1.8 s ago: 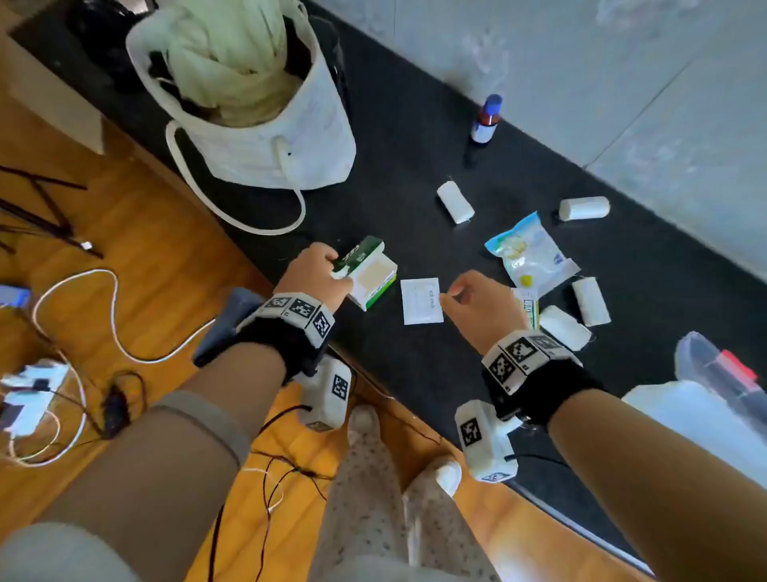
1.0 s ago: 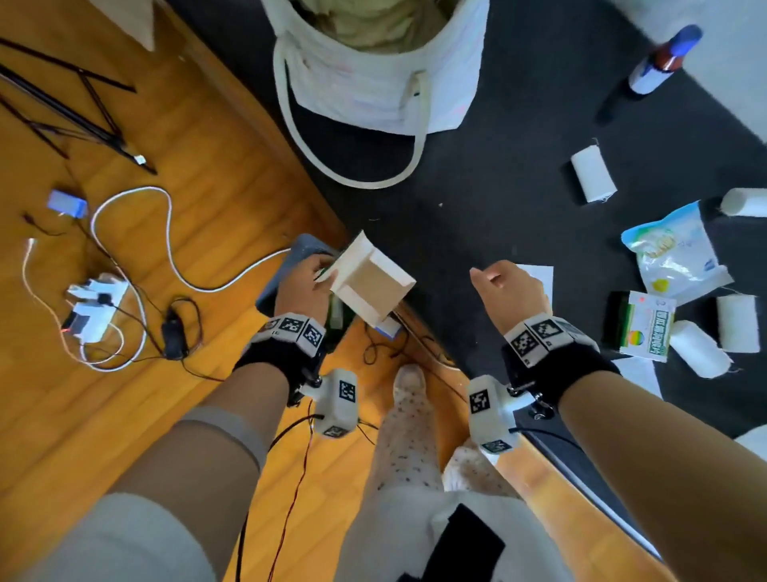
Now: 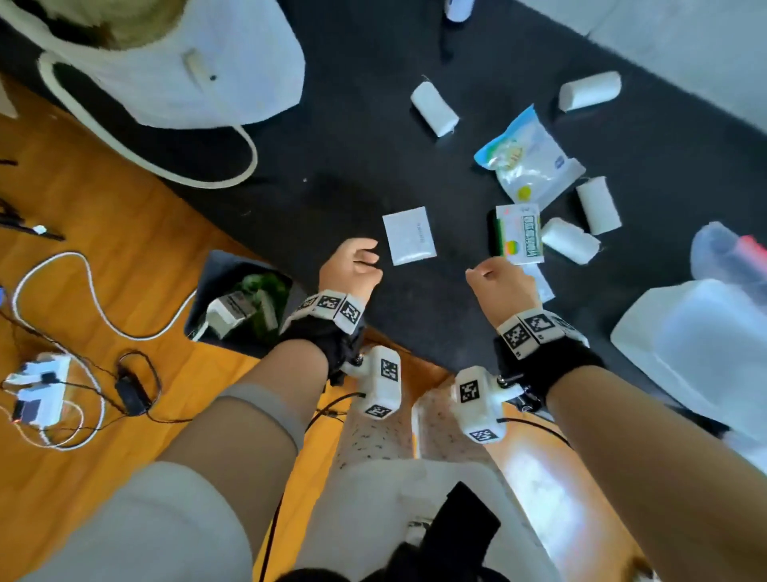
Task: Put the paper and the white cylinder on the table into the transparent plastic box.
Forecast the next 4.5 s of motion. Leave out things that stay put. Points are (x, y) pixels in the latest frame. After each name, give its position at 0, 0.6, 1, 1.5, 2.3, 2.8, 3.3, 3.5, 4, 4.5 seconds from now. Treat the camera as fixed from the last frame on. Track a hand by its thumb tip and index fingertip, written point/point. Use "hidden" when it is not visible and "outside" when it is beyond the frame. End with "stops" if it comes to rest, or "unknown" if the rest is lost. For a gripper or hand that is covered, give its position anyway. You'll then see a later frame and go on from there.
white paper sachet: (409, 235) (409, 235) (419, 246) (475, 255) (468, 252) (464, 208) (470, 215) (515, 207) (661, 292) (687, 325)
white paper sachet: (538, 283) (538, 283) (515, 296) (561, 268) (463, 244) (461, 209) (470, 214) (511, 204) (656, 288) (689, 330)
white gauze roll: (570, 241) (570, 241) (570, 241) (570, 241) (564, 235) (580, 208) (545, 233) (562, 242) outside outside
white gauze roll: (598, 205) (598, 205) (598, 205) (598, 205) (598, 205) (598, 205) (574, 213) (600, 224) outside outside
left hand: (376, 274)/(376, 247) (442, 233)/(439, 213) (416, 264)/(405, 214) (473, 250)/(470, 246) (467, 242)/(465, 237) (466, 204)/(465, 201) (475, 209)/(473, 206) (515, 197)/(517, 196) (661, 283)/(665, 279) (686, 326)/(691, 320)
right hand: (470, 270)/(471, 275) (531, 294)/(556, 281) (506, 305)/(537, 294) (556, 284)/(590, 263) (565, 246)/(572, 213) (566, 210)/(588, 210) (530, 234)/(550, 226) (545, 238)/(569, 234) outside/(763, 333) outside/(765, 364)

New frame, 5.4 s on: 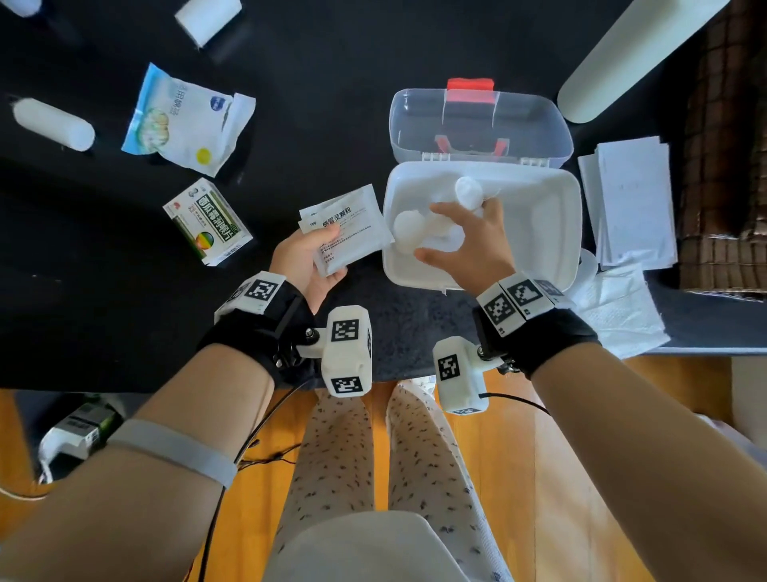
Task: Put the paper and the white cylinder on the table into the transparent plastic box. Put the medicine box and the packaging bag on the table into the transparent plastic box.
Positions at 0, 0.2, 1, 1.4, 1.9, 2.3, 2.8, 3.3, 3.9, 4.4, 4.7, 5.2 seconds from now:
white paper sachet: (344, 228) (345, 226) (319, 227) (319, 224) (449, 211) (510, 255) (497, 272) (492, 278) (497, 279) stops
white paper sachet: (349, 229) (349, 227) (325, 230) (326, 227) (452, 202) (511, 253) (497, 271) (492, 277) (498, 277) stops
white gauze roll: (411, 229) (408, 229) (409, 199) stops
white gauze roll: (467, 196) (441, 217) (440, 207) (443, 205) (447, 206) stops
green and white medicine box: (207, 222) (207, 222) (207, 222) (207, 222) (207, 222) (207, 222) (207, 222) (207, 222) (207, 222) (207, 222) (204, 215) (243, 184)
left hand: (339, 226)/(341, 214) (343, 224)/(344, 212) (314, 227)/(314, 216) (317, 222)/(320, 205) (448, 199)/(447, 179) (405, 223)/(386, 187) (395, 241)/(386, 214) (394, 234)/(381, 214) (352, 220)/(346, 208) (162, 236)/(146, 196) (180, 239)/(177, 201) (118, 140)/(114, 105)
right hand: (413, 249)/(429, 207) (427, 245)/(446, 238) (408, 214)/(421, 182) (431, 219)/(448, 184) (455, 197)/(460, 169) (518, 246)/(517, 242) (524, 258)/(503, 265) (539, 266)/(502, 279) (459, 223)/(449, 215) (233, 234)/(233, 198) (222, 229)/(240, 211) (263, 203)/(282, 158)

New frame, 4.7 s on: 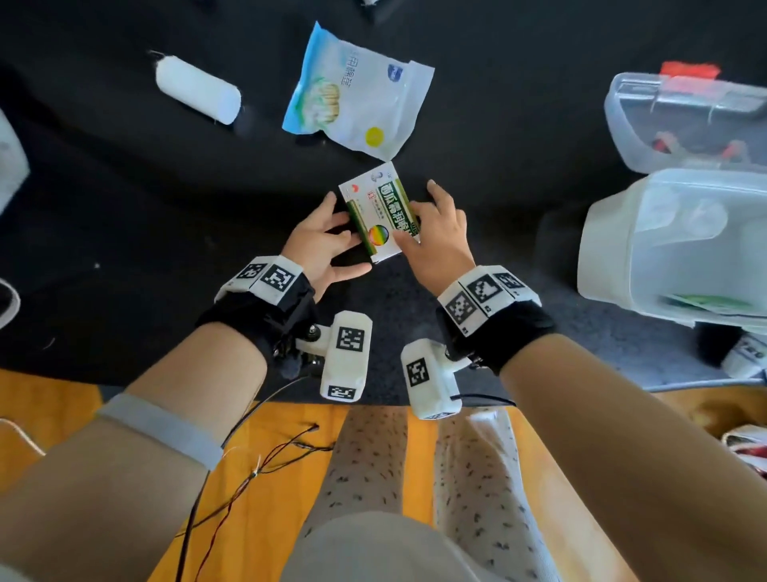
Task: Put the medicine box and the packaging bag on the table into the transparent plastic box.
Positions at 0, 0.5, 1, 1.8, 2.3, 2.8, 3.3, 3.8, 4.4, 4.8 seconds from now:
green and white medicine box: (380, 211) (454, 182) (466, 168) (479, 240) outside outside outside outside stops
blue and white cotton swab bag: (357, 94) (357, 94) (351, 149) (369, 224) (611, 213) (692, 230) (672, 240) (658, 253) (627, 284) (618, 284)
left hand: (350, 237)/(337, 191) (294, 117)/(288, 72) (347, 233)/(341, 182) (376, 237)/(348, 226) (675, 230)/(676, 188) outside (740, 265)/(752, 253) outside/(729, 264) (678, 292)/(708, 272) (682, 292)/(716, 289)
right hand: (394, 228)/(405, 206) (462, 203)/(487, 150) (478, 197)/(500, 150) (485, 260)/(479, 230) (744, 241)/outside outside outside/(766, 229) (766, 285)/(760, 254) outside/(726, 287) outside/(717, 285)

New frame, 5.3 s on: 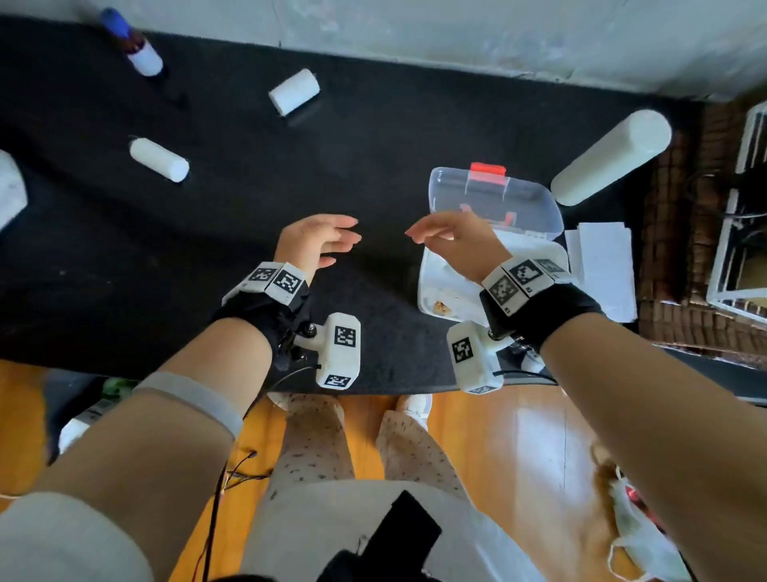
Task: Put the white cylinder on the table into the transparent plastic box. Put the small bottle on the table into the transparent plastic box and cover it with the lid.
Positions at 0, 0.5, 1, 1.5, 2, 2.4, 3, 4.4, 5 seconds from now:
white gauze roll: (159, 160) (159, 160) (165, 158) (202, 162) (373, 197) (442, 254) (441, 266) (441, 276) hidden
white gauze roll: (294, 92) (294, 92) (294, 92) (296, 160) (434, 203) (497, 261) (481, 277) (466, 279) hidden
left hand: (340, 232)/(363, 224) (139, 151)/(141, 133) (177, 152)/(184, 151) (202, 151)/(199, 130) (377, 189)/(365, 169) (452, 269)/(440, 231) (452, 285)/(448, 251) (436, 266)/(438, 229) (188, 177)/(185, 160)
right hand: (432, 238)/(407, 238) (266, 160)/(259, 144) (269, 110)/(284, 84) (286, 171)/(277, 163) (415, 231)/(419, 199) (478, 281)/(493, 256) (471, 289)/(485, 261) (468, 283)/(487, 248) (263, 170)/(256, 163)

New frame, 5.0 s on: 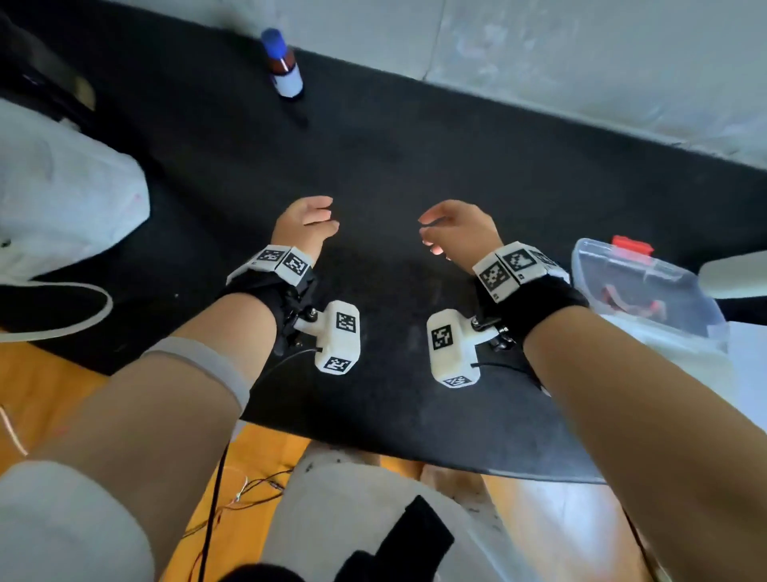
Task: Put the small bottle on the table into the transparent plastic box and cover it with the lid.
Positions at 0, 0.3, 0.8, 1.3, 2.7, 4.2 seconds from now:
small brown bottle with blue cap: (283, 65) (283, 65) (292, 76) (353, 133) (652, 388) (633, 383)
transparent plastic box with red latch: (651, 318) (651, 318) (651, 318) (651, 318) (651, 318) (610, 334)
left hand: (342, 229)/(336, 206) (268, 180)/(194, 169) (285, 190)/(207, 169) (264, 203)/(218, 177) (583, 370)/(576, 356) (626, 305)/(631, 310)
right hand: (427, 234)/(421, 226) (327, 152)/(326, 144) (275, 72)/(271, 39) (332, 113)/(348, 102) (659, 382)/(668, 372) (707, 331)/(725, 312)

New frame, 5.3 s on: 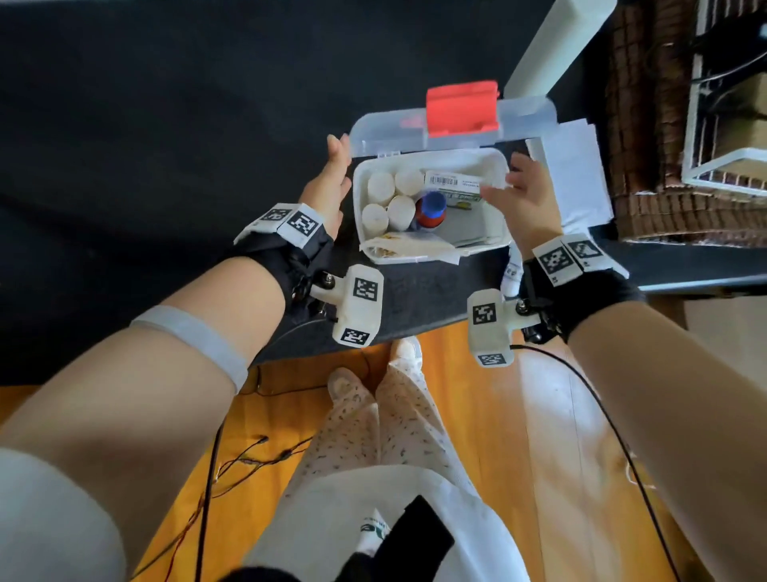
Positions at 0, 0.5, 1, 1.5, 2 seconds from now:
left hand: (334, 130)/(350, 138) (380, 197)/(365, 191) (387, 208)/(380, 213) (393, 221)/(391, 228) (378, 220)/(381, 233)
right hand: (478, 187)/(500, 164) (459, 240)/(445, 239) (463, 249)/(455, 248) (488, 220)/(501, 211) (461, 229)/(501, 201)

